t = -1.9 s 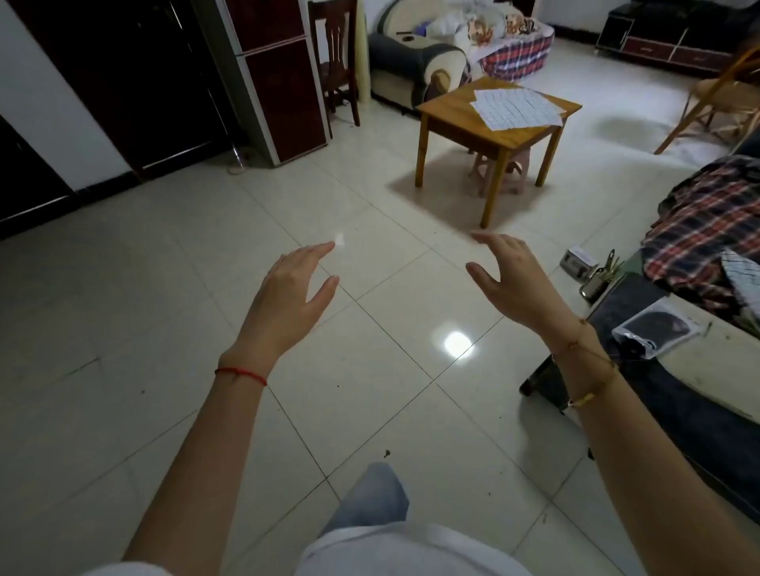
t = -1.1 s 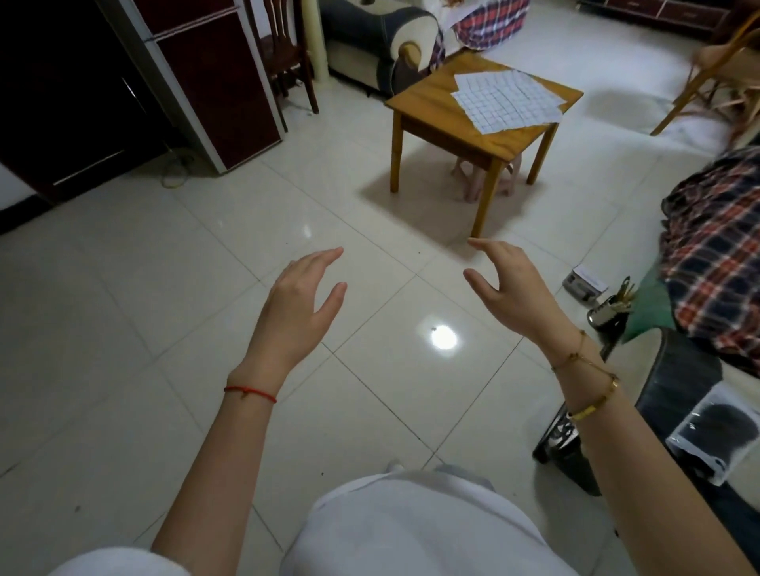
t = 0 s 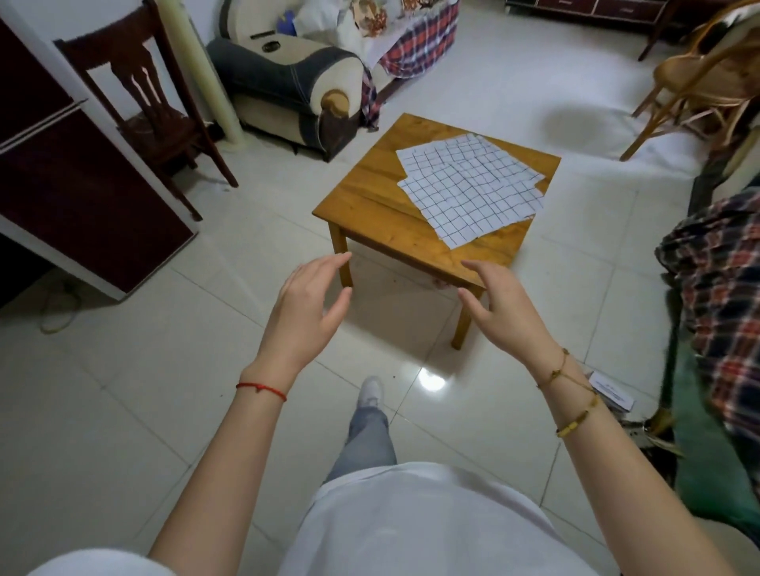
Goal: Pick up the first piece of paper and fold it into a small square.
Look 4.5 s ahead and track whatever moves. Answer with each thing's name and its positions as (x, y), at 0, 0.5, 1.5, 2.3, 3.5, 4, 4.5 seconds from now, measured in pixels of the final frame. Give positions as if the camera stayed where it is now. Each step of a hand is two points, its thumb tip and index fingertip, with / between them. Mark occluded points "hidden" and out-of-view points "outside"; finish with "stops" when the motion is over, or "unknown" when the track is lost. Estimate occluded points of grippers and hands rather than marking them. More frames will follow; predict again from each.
white grid-patterned sheet: (473, 196) (473, 196) (473, 196) (471, 196) (470, 176) (448, 161) (436, 133)
left hand: (347, 288)/(348, 254) (359, 168)/(371, 147) (400, 162)/(413, 151) (402, 194)/(412, 189) (412, 168)/(411, 168) (399, 118)/(404, 118) (381, 75)/(391, 71)
right hand: (460, 289)/(463, 262) (431, 185)/(440, 173) (459, 195)/(468, 192) (449, 246)/(455, 239) (476, 187)/(477, 189) (490, 151)/(486, 157) (498, 102)/(491, 102)

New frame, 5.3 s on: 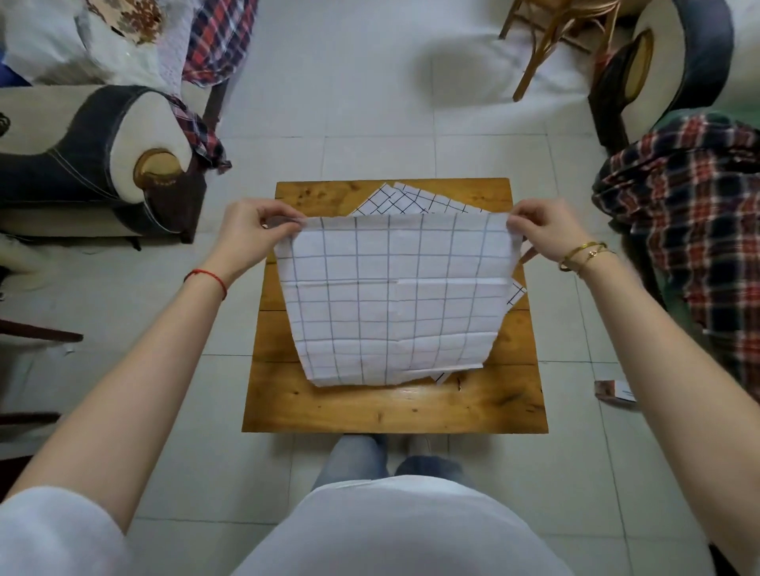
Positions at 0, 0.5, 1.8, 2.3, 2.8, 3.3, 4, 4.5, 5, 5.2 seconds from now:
white grid-patterned sheet: (395, 297) (384, 284) (382, 308) (380, 315) stops
left hand: (300, 222)/(304, 216) (306, 211)/(311, 206) (315, 333)/(322, 333) (323, 318)/(334, 305) (337, 306)/(334, 276) (340, 309)/(334, 278) (331, 301)/(319, 277) (324, 321)/(310, 319) stops
right hand: (511, 220)/(507, 232) (481, 213)/(479, 212) (460, 337)/(449, 331) (409, 311)/(408, 300) (347, 294)/(346, 274) (370, 300)/(379, 279) (427, 300)/(439, 280) (389, 333)/(388, 311) stops

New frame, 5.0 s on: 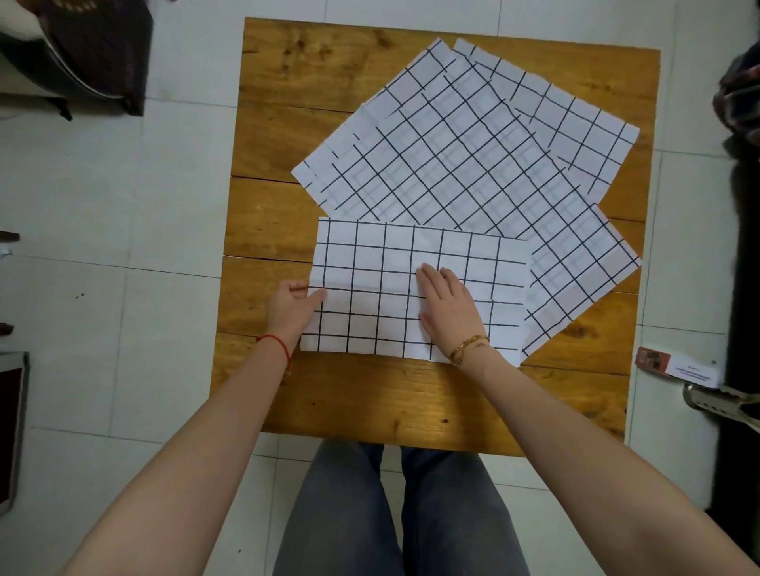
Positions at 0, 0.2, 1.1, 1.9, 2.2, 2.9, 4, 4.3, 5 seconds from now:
white grid-patterned sheet: (416, 291) (415, 291) (405, 281) (434, 277) (436, 284) stops
left hand: (325, 287)/(307, 281) (328, 285)/(312, 280) (377, 276)/(364, 247) (414, 294)/(413, 261) (386, 286)/(387, 241) (381, 284)/(399, 223) (383, 289)/(391, 245) (375, 335)/(384, 296) (377, 326)/(377, 301)
right hand: (426, 316)/(424, 274) (426, 316)/(424, 274) (379, 303)/(386, 250) (485, 262)/(489, 290) (485, 283)/(488, 298) (429, 261)/(428, 218) (423, 265)/(421, 233) (422, 265)/(420, 233) (486, 265)/(487, 258)

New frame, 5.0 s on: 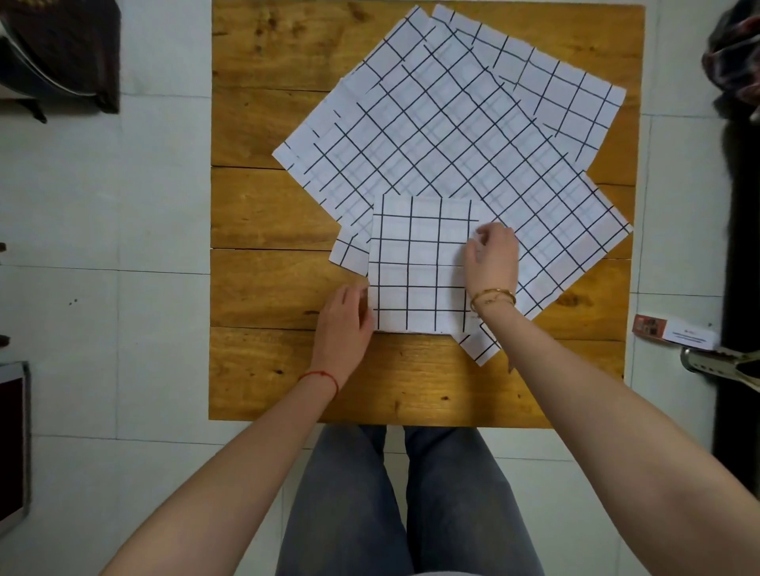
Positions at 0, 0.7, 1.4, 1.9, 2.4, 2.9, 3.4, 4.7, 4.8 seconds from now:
white grid-patterned sheet: (423, 265) (426, 259) (420, 239) (422, 251) (413, 245) (411, 246) (415, 246) stops
left hand: (371, 308)/(369, 283) (372, 260)/(367, 258) (368, 229)/(360, 223) (369, 232)/(361, 224) (379, 250)/(374, 207) (370, 260)/(372, 209) (366, 289)/(372, 248) (378, 260)/(360, 259) (378, 260)/(363, 261)
right hand: (476, 239)/(477, 232) (475, 255)/(483, 269) (471, 234)/(474, 226) (463, 229)/(469, 222) (430, 237)/(435, 200) (428, 251)/(435, 216) (431, 272)/(434, 235) (433, 195)/(432, 195) (433, 197)/(430, 195)

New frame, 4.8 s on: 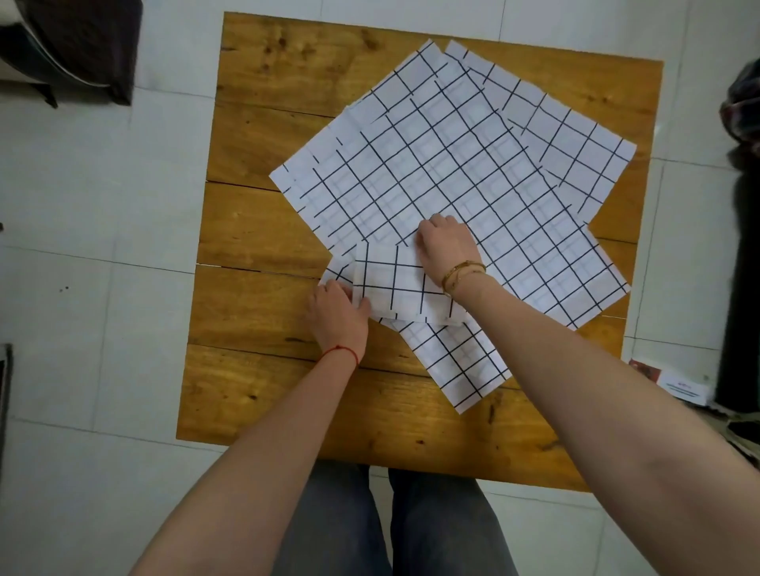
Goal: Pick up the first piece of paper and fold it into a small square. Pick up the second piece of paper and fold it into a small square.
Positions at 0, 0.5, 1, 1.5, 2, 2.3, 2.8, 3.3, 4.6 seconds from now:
white grid-patterned sheet: (410, 283) (395, 293) (340, 304) (244, 353) (216, 389) (211, 391) (222, 396) stops
white grid-patterned sheet: (457, 210) (457, 210) (457, 210) (457, 210) (457, 210) (457, 210) (457, 210) (457, 210) (486, 232)
left hand: (365, 294)/(350, 293) (353, 286)/(342, 280) (310, 302)/(293, 289) (214, 357)/(209, 338) (176, 397)/(179, 375) (165, 400)/(171, 383) (199, 340)/(209, 324) (285, 271)/(286, 251) (301, 259)/(312, 236)
right hand: (427, 235)/(425, 233) (413, 269)/(417, 264) (368, 293)/(374, 290) (275, 353)/(276, 357) (252, 387)/(256, 388) (251, 385)/(256, 389) (327, 327)/(333, 328) (354, 249)/(367, 238) (402, 287)/(401, 283)

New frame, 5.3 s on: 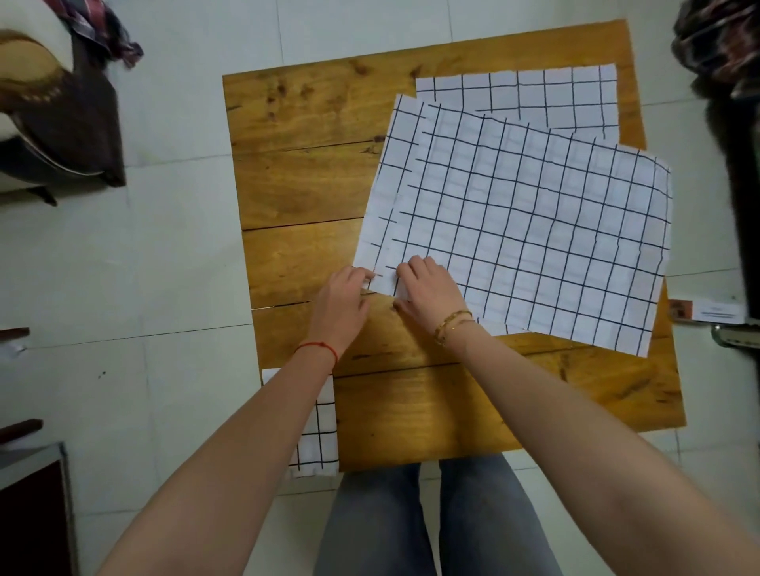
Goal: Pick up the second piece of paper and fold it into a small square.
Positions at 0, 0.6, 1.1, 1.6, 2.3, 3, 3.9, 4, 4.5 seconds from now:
white grid-patterned sheet: (528, 228) (521, 229) (513, 248) (498, 249) (549, 193) (551, 210) (480, 267) (482, 272) (476, 251)
left hand: (367, 296)/(374, 274) (370, 292)/(382, 257) (403, 275)/(395, 273) (426, 249)/(417, 243) (365, 186)/(352, 170) (377, 327)/(360, 223) (357, 100)/(360, 78) (358, 113)/(364, 97) (346, 141)/(362, 126)
right hand: (399, 305)/(407, 278) (407, 284)/(405, 286) (414, 277)/(424, 273) (491, 212)/(493, 214) outside outside outside (733, 59)/outside (703, 126)/(689, 101)

